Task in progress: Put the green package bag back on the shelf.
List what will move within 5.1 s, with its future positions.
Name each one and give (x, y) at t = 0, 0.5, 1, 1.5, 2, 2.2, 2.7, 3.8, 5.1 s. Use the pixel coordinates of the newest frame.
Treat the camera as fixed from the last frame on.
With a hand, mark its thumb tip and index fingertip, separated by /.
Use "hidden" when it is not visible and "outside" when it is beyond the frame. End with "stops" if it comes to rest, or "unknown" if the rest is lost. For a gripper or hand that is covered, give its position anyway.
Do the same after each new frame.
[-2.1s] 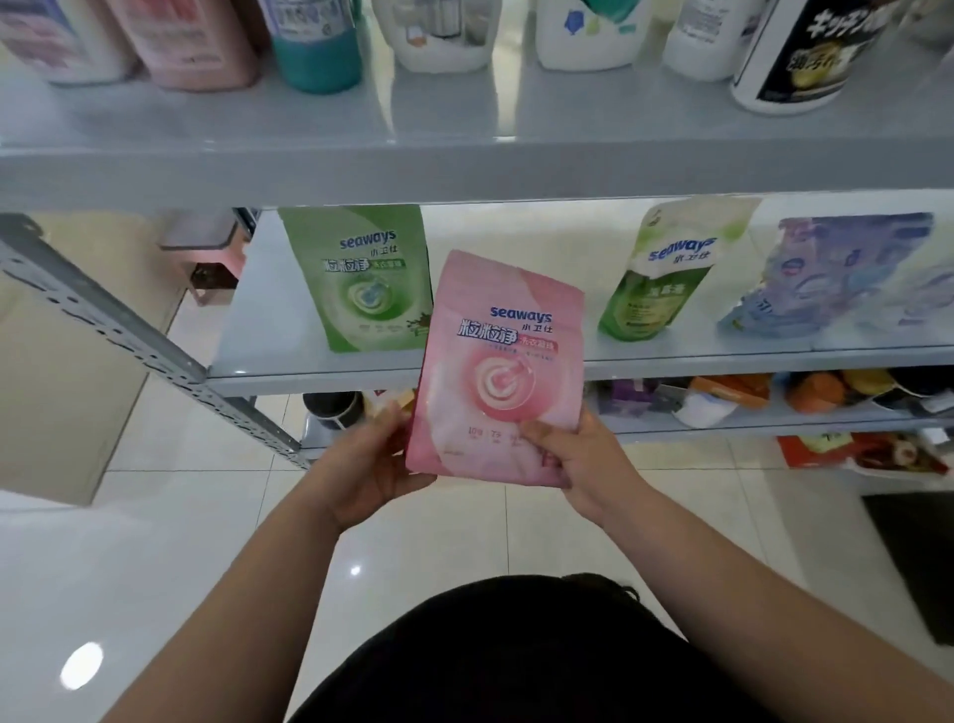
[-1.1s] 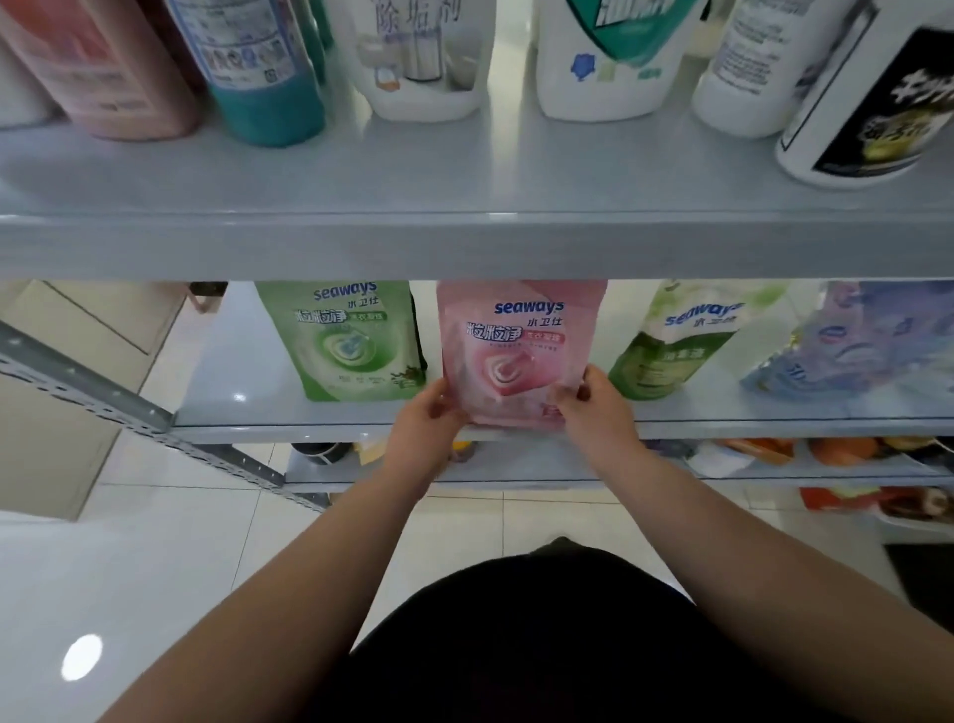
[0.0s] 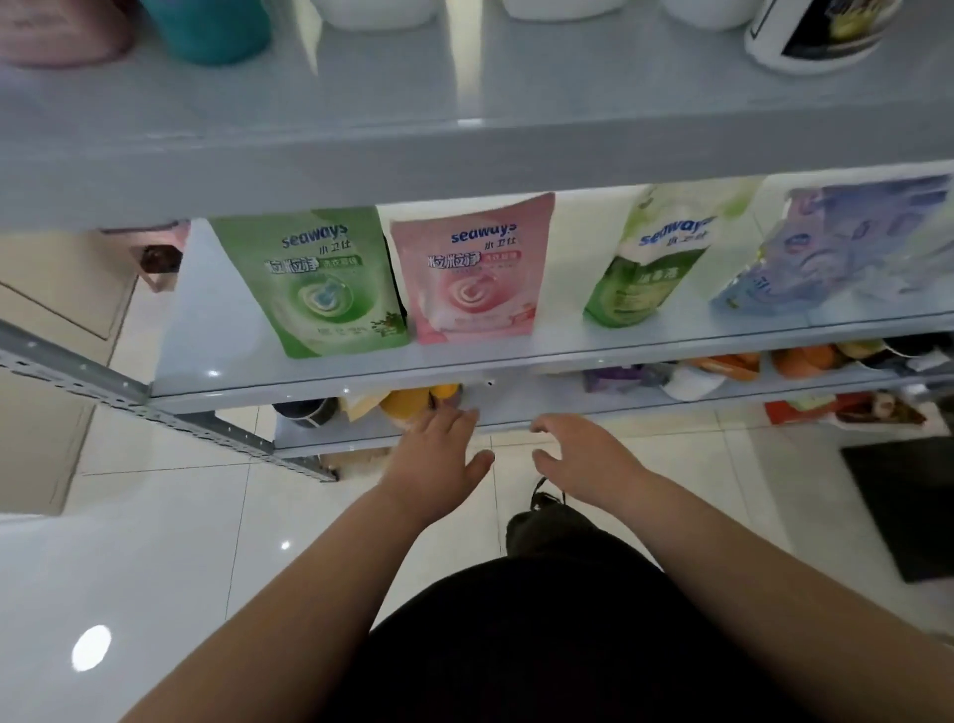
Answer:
green and white Seaways pouch: (660, 253) (660, 253) (659, 254) (705, 350) (623, 387) (630, 463) (711, 465) outside (654, 416)
left hand: (488, 447)/(473, 402) (577, 430)/(561, 392) (640, 260)/(622, 248) (682, 321)/(673, 317) (576, 394)/(618, 412) (657, 497)/(673, 515) (643, 468)/(677, 499) (913, 498)/outside (599, 418)/(613, 399)
right hand: (535, 450)/(530, 426) (637, 458)/(625, 442) (727, 405)/(710, 394) (719, 376)/(684, 351) (686, 398)/(646, 394) (663, 432)/(620, 434) (699, 479)/(694, 414) outside/(889, 438) (694, 388)/(693, 385)

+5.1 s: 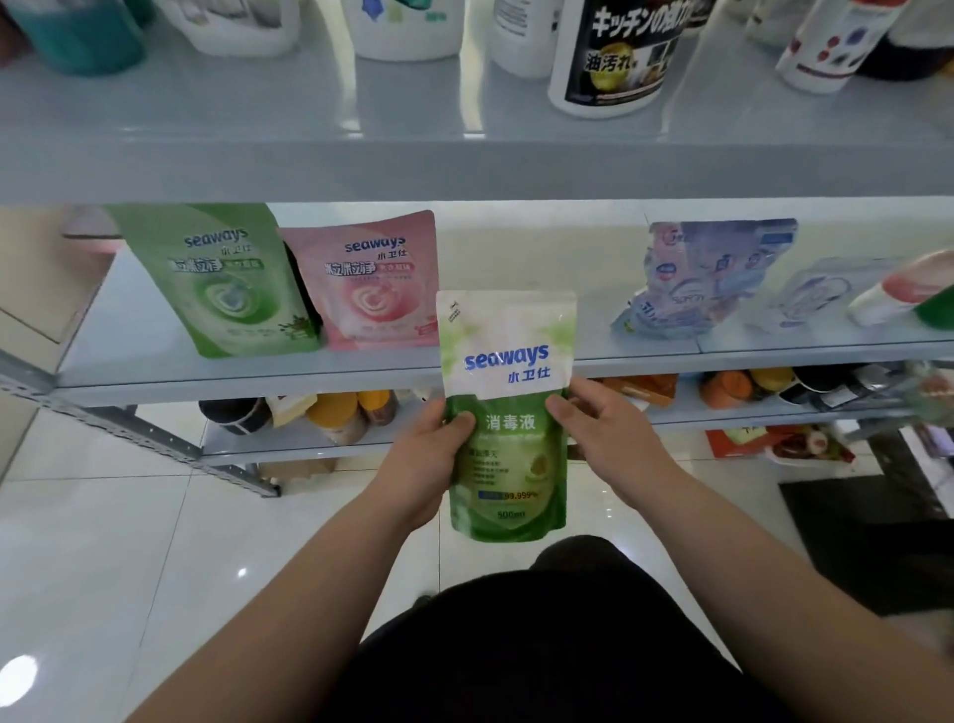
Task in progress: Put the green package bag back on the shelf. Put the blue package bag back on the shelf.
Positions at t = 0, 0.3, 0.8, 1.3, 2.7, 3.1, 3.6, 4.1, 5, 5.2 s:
green and white Seaways pouch: (507, 414) (524, 358) (520, 276) stops
blue-purple Bofon pouch: (704, 279) (704, 279) (704, 279) (704, 279) (700, 277) (743, 327) (756, 381) (744, 468) (883, 425) (869, 421)
left hand: (467, 417)/(482, 401) (482, 366)/(504, 359) (483, 294)/(472, 285) (480, 322)/(463, 282) (685, 307)/(667, 288) (726, 339)/(702, 335) (671, 373)/(678, 387) (715, 511)/(759, 534) (841, 491)/(805, 459) (808, 481)/(777, 445)
right hand: (546, 391)/(535, 385) (556, 359)/(544, 338) (544, 280)/(542, 274) (545, 290)/(540, 278) (766, 385)/(748, 381) (771, 376)/(749, 353) (781, 404)/(749, 399) (767, 518)/(708, 486) (901, 486)/(839, 447) (874, 476)/(842, 429)

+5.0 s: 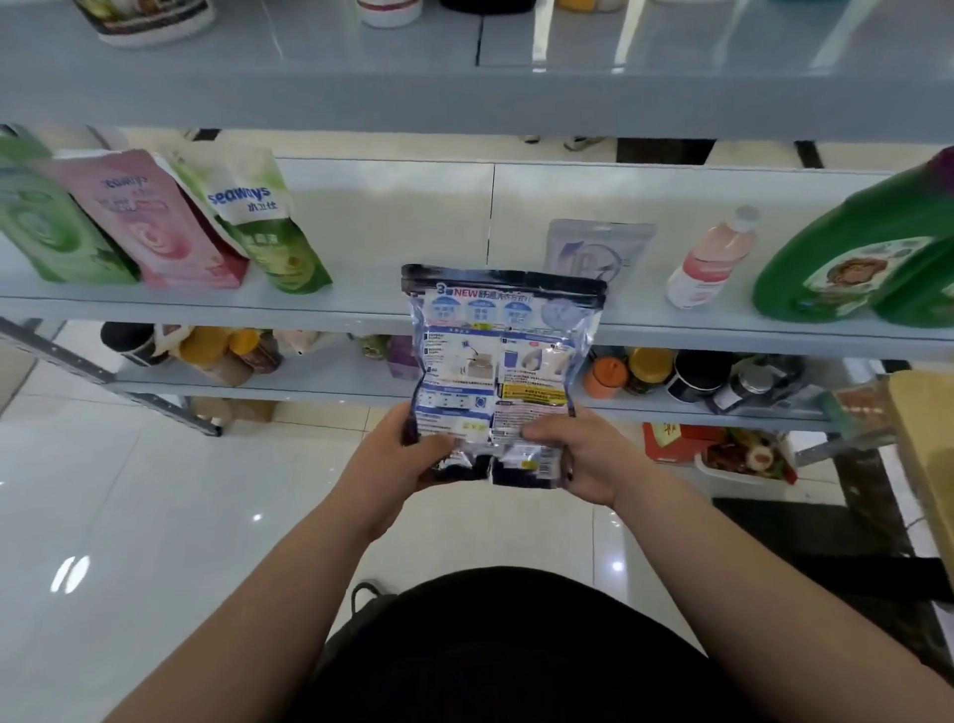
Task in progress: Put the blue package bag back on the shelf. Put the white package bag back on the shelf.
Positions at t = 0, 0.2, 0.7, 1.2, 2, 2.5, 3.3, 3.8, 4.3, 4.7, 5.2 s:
blue-purple Bofon pouch: (496, 376) (495, 373) (391, 361) (363, 308) (373, 256) (393, 230) stops
small white pouch: (596, 256) (596, 256) (596, 256) (596, 256) (596, 256) (596, 256) (596, 256) (596, 256) (587, 263) (577, 312) (474, 339)
left hand: (454, 439)/(452, 409) (444, 429)/(426, 392) (400, 387)/(428, 386) (321, 339)/(341, 339) (337, 303)/(347, 299) (352, 281)/(358, 242) (387, 361)/(390, 339) (505, 338)/(505, 309) (560, 242)/(568, 245) (548, 273)/(536, 274) (491, 367)/(497, 345)
right hand: (513, 441)/(506, 405) (509, 433)/(509, 386) (435, 381)/(451, 363) (377, 346)/(403, 322) (409, 302)/(415, 286) (422, 261)/(434, 247) (428, 371)/(433, 351) (544, 368)/(543, 354) (626, 348)/(623, 330) (596, 320)/(592, 304) (514, 345)/(506, 341)

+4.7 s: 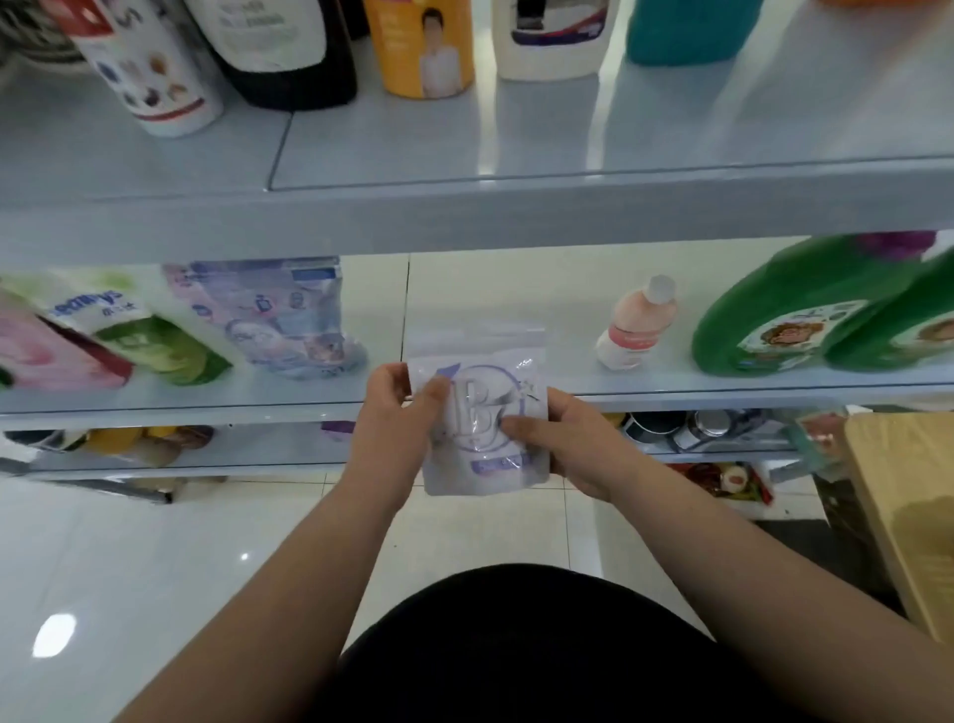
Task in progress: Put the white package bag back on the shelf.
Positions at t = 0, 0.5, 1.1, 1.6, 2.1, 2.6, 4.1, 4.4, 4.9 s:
small white pouch: (480, 411) (351, 466) (409, 545) (519, 530) (560, 548) (499, 464) (425, 322) stops
left hand: (438, 375)/(426, 377) (362, 514)/(377, 476) (370, 543)/(389, 537) (501, 573)/(532, 573) (499, 570)/(512, 553) (443, 492)/(459, 474) (395, 446)/(403, 387) (388, 449)/(400, 391) (439, 471)/(449, 418)
right hand: (500, 421)/(495, 403) (395, 476)/(387, 470) (423, 544)/(420, 542) (548, 567)/(529, 525) (588, 554)/(587, 526) (538, 469)/(525, 460) (447, 312)/(438, 306) (480, 379)/(497, 343) (556, 466)/(550, 434)

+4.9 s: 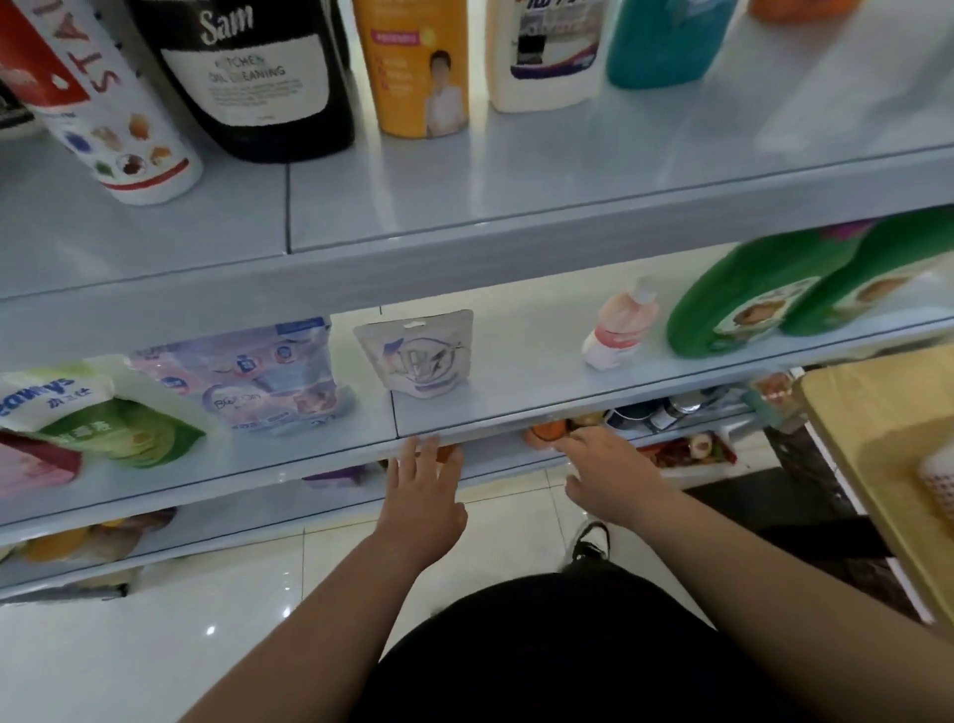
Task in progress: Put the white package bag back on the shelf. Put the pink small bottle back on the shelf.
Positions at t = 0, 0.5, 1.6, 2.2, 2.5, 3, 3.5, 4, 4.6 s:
small pink bottle: (620, 325) (620, 325) (633, 421) (594, 508) (637, 530) (663, 477) (676, 463) (641, 469) (579, 514)
left hand: (456, 501)/(454, 445) (619, 381)/(576, 327) (660, 447)/(612, 430) (555, 498)/(599, 494) (586, 498)/(659, 533) (663, 479)/(666, 488) (729, 465)/(662, 436) (681, 500)/(626, 453) (580, 497)/(571, 473)
right hand: (571, 474)/(557, 443) (681, 430)/(669, 420) (648, 421)/(624, 414) (630, 482)/(612, 443) (655, 496)/(593, 500) (674, 415)/(654, 398) (685, 387)/(682, 394) (654, 374)/(693, 410) (588, 462)/(576, 441)

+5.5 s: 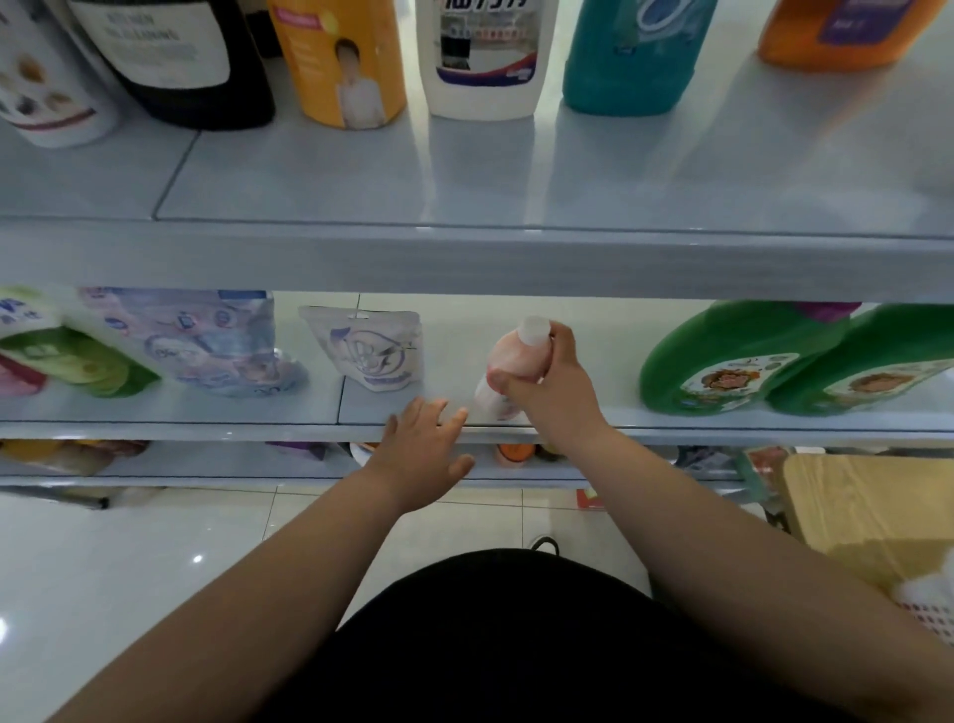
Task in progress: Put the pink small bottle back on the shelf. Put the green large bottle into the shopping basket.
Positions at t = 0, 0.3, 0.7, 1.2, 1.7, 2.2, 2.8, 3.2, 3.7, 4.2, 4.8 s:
small pink bottle: (514, 367) (511, 352) (504, 346) (506, 354) stops
large green detergent bottle: (738, 358) (738, 358) (738, 358) (738, 358) (738, 358) (759, 357) (737, 476) (659, 545) (620, 589) (736, 564) (804, 601)
left hand: (469, 453)/(460, 406) (469, 464)/(461, 414) (459, 473)/(458, 416) (459, 520)/(454, 485) (642, 460)/(632, 400) (747, 377)/(727, 296) (755, 452)/(701, 388) (673, 570)/(584, 441) (588, 530)/(627, 561) (667, 563)/(643, 517) (900, 663)/(773, 557)
right hand: (491, 372)/(533, 327) (484, 363)/(527, 323) (477, 359)/(524, 321) (542, 516)/(540, 490) (685, 512)/(675, 492) (792, 479)/(781, 469) (806, 475)/(776, 458) (723, 556)/(715, 559) (684, 614)/(633, 578) (789, 606)/(768, 543) (845, 662)/(835, 552)

